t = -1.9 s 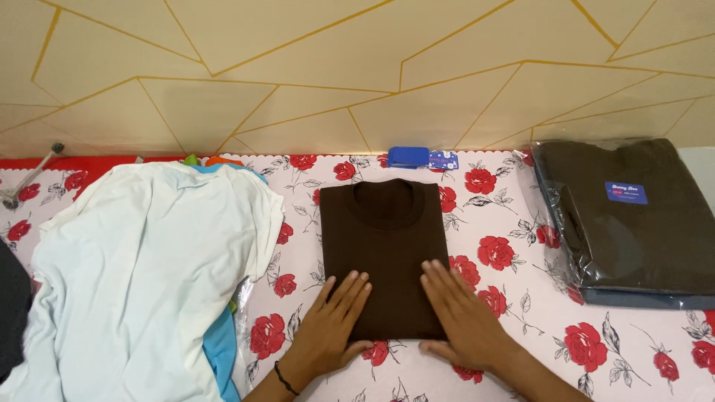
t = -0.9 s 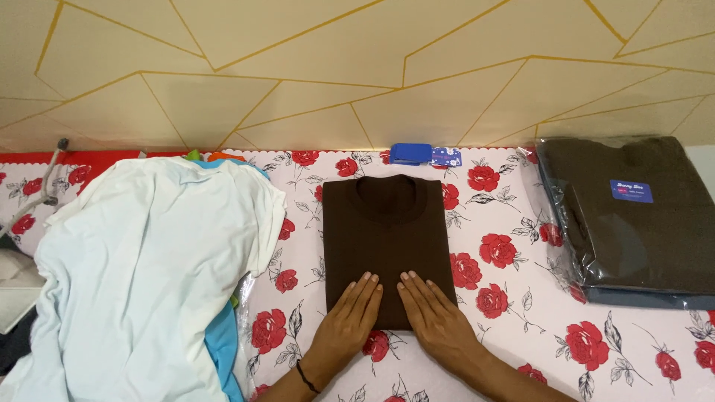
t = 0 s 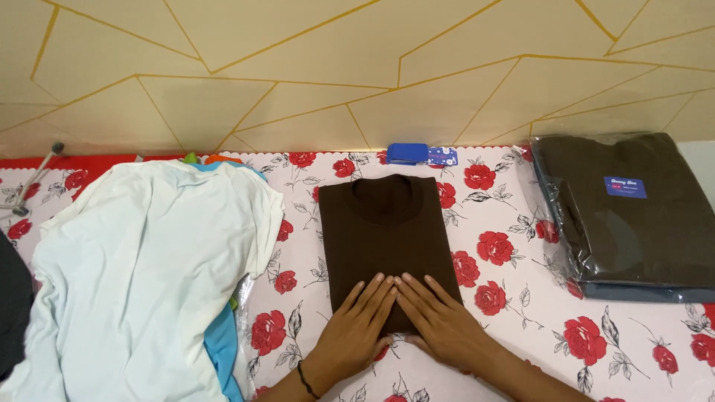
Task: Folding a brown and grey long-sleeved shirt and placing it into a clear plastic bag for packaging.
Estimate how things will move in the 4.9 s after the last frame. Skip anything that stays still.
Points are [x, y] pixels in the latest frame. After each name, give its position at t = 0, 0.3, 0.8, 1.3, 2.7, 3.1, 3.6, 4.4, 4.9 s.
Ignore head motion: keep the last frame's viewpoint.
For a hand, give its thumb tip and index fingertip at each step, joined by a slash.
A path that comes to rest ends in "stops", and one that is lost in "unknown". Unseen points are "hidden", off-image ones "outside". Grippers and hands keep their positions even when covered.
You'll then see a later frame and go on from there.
brown and grey long-sleeved shirt: [387, 252] [387, 252] [386, 253] [386, 251] [408, 247] [464, 240] [483, 237] stops
left hand: [395, 335]/[396, 289] [365, 311]/[390, 286] [345, 317]/[377, 293] [373, 283]/[379, 255] [377, 277]/[358, 239] [437, 270]/[415, 231] [458, 266]/[432, 225] [440, 265]/[423, 228] [412, 274]/[412, 242]
right hand: [398, 337]/[394, 290] [429, 304]/[400, 286] [469, 306]/[422, 288] [430, 284]/[426, 245] [454, 259]/[462, 237] [515, 259]/[530, 219] [472, 248]/[483, 212] [472, 254]/[481, 220] [481, 254]/[493, 225]

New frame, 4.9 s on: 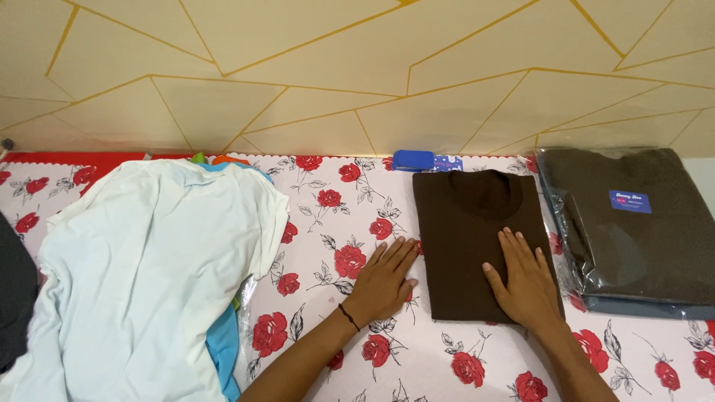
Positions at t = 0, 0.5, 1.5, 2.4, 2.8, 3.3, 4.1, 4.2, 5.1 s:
clear plastic bag: hidden hidden [228, 336] [221, 348] [226, 337] [273, 315] [382, 286] [385, 285] [382, 278]
left hand: [416, 282]/[417, 249] [269, 305]/[282, 256] [190, 294]/[197, 266] [196, 291]/[178, 259] [190, 290]/[181, 255] [201, 288]/[188, 254] [307, 260]/[289, 237] [309, 259]/[290, 239] [325, 244]/[317, 223]
right hand: [485, 264]/[499, 235] [397, 280]/[394, 253] [255, 329]/[240, 305] [215, 291]/[215, 286] [242, 297]/[241, 290] [316, 273]/[312, 270] [426, 211]/[442, 172] [430, 211]/[449, 173] [457, 187]/[453, 174]

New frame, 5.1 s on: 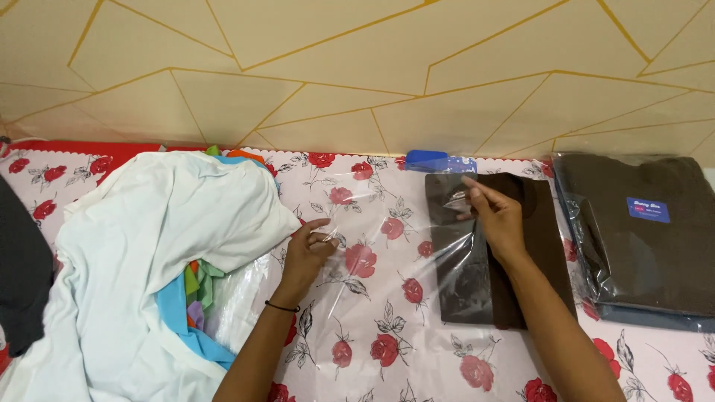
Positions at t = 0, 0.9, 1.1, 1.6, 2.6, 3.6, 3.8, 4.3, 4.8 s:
clear plastic bag: [393, 279] [357, 230] [354, 234] [343, 246] stops
left hand: [336, 243]/[328, 221] [286, 224]/[246, 207] [349, 246]/[344, 231] [407, 311]/[394, 265] [372, 280]/[349, 246] [481, 299]/[488, 265] [481, 299]/[487, 265] [505, 273]/[500, 242] [506, 279]/[505, 246]
right hand: [472, 190]/[467, 177] [439, 232]/[438, 224] [441, 216]/[445, 189] [441, 208]/[451, 197] [513, 239]/[540, 221] [542, 244]/[540, 246] [540, 246]/[538, 242] [574, 236]/[549, 231] [543, 220]/[533, 193]

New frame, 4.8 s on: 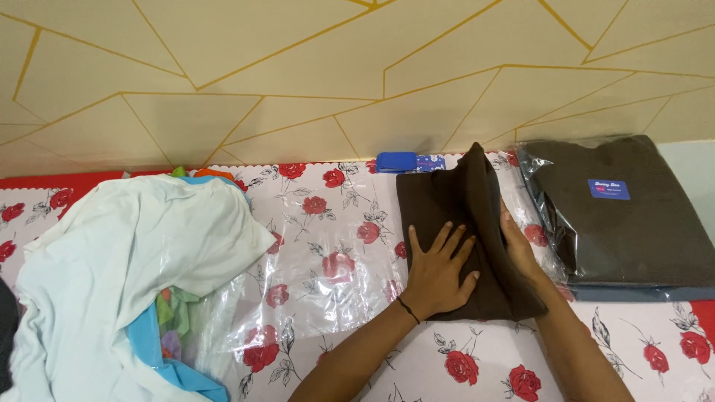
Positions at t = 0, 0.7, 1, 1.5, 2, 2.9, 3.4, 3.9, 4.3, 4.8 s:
brown and grey long-sleeved shirt: [468, 237] [442, 243] [434, 243] [433, 244] [434, 246] [436, 246] [434, 246] [436, 245] [436, 244] [451, 244]
left hand: [478, 272]/[474, 240] [399, 239]/[389, 216] [400, 234]/[390, 214] [415, 236]/[401, 211] [392, 224]/[401, 211] [394, 213]/[394, 208] [398, 214]/[389, 208] [402, 216]/[387, 209] [395, 211]/[387, 210] [421, 236]/[418, 230]
right hand: [507, 210]/[496, 185] [453, 216]/[459, 189] [426, 229]/[430, 196] [440, 235]/[433, 202] [408, 266]/[420, 209] [409, 279]/[423, 209] [420, 272]/[421, 214] [417, 271]/[429, 213] [428, 266]/[428, 215] [459, 250]/[469, 203]

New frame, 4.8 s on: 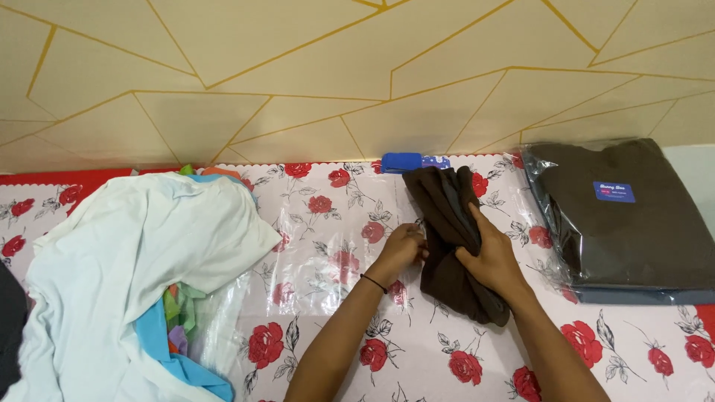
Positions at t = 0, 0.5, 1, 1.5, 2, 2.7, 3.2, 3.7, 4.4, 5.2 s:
brown and grey long-sleeved shirt: [455, 245] [447, 239] [446, 238] [456, 240] [468, 229] [477, 237] [484, 236] [495, 242] [511, 269] [456, 265]
left hand: [425, 237]/[422, 231] [428, 233]/[429, 224] [437, 235]/[447, 233] [457, 262]/[455, 232] [472, 295]/[431, 231] [473, 314]/[439, 239] [480, 326]/[445, 236] [454, 307]/[444, 265] [364, 248]/[368, 224] [354, 252]/[356, 223]
right hand: [463, 250]/[473, 204] [453, 236]/[454, 210] [456, 221]/[451, 214] [465, 229]/[461, 221] [477, 232]/[475, 222] [487, 235]/[481, 212] [489, 223]/[488, 211] [486, 234]/[490, 209] [480, 269]/[512, 252] [431, 282]/[440, 246]

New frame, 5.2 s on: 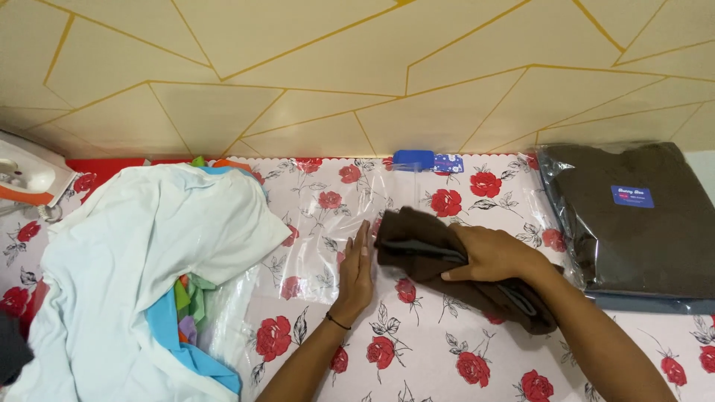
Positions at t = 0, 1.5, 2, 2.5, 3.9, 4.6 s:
brown and grey long-sleeved shirt: [466, 266] [432, 241] [429, 236] [420, 236] [432, 254] [427, 257]
clear plastic bag: [326, 236] [297, 228] [298, 227] [307, 238] [314, 240] [314, 244]
left hand: [363, 249]/[366, 220] [374, 250]/[372, 219] [344, 254]/[326, 218] [362, 290]/[309, 247] [356, 290]/[342, 251] [371, 300]/[348, 250]
right hand: [441, 282]/[451, 246] [412, 256]/[408, 217] [410, 245]/[413, 212] [386, 240]/[403, 209] [409, 249]/[431, 233] [407, 250]/[406, 236]

